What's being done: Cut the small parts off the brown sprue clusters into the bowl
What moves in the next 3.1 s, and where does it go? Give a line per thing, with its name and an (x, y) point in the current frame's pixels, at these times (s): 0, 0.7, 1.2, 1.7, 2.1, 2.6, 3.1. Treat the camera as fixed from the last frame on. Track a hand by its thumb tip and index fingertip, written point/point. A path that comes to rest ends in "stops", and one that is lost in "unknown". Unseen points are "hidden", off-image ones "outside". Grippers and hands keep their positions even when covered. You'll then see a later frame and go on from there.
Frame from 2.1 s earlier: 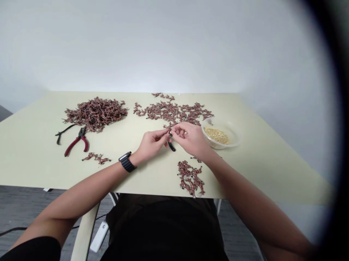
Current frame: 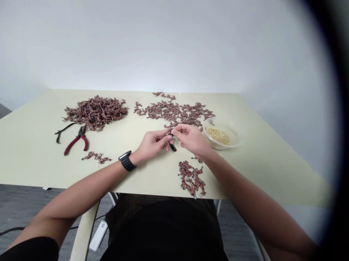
left hand: (173, 137)/(177, 135) (172, 136)/(175, 141) (170, 138)/(170, 138) (170, 135)/(169, 135) (170, 134)/(169, 136) (170, 129)/(169, 135) (168, 128)/(170, 133)
right hand: (171, 131)/(173, 134) (173, 134)/(169, 128) (174, 130)/(174, 127) (212, 133)/(211, 133) (216, 131)/(211, 131) (192, 123)/(192, 126) (175, 131)/(175, 132)

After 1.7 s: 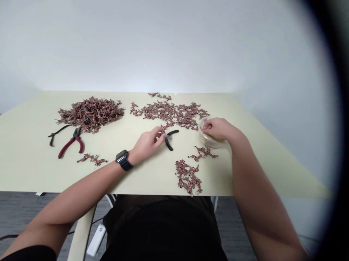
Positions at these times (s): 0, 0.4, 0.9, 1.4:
left hand: (166, 136)/(165, 136) (166, 135)/(165, 136) (166, 130)/(166, 135) (164, 129)/(166, 134)
right hand: (207, 132)/(207, 133) (211, 130)/(206, 130) (187, 123)/(188, 126) (171, 131)/(171, 133)

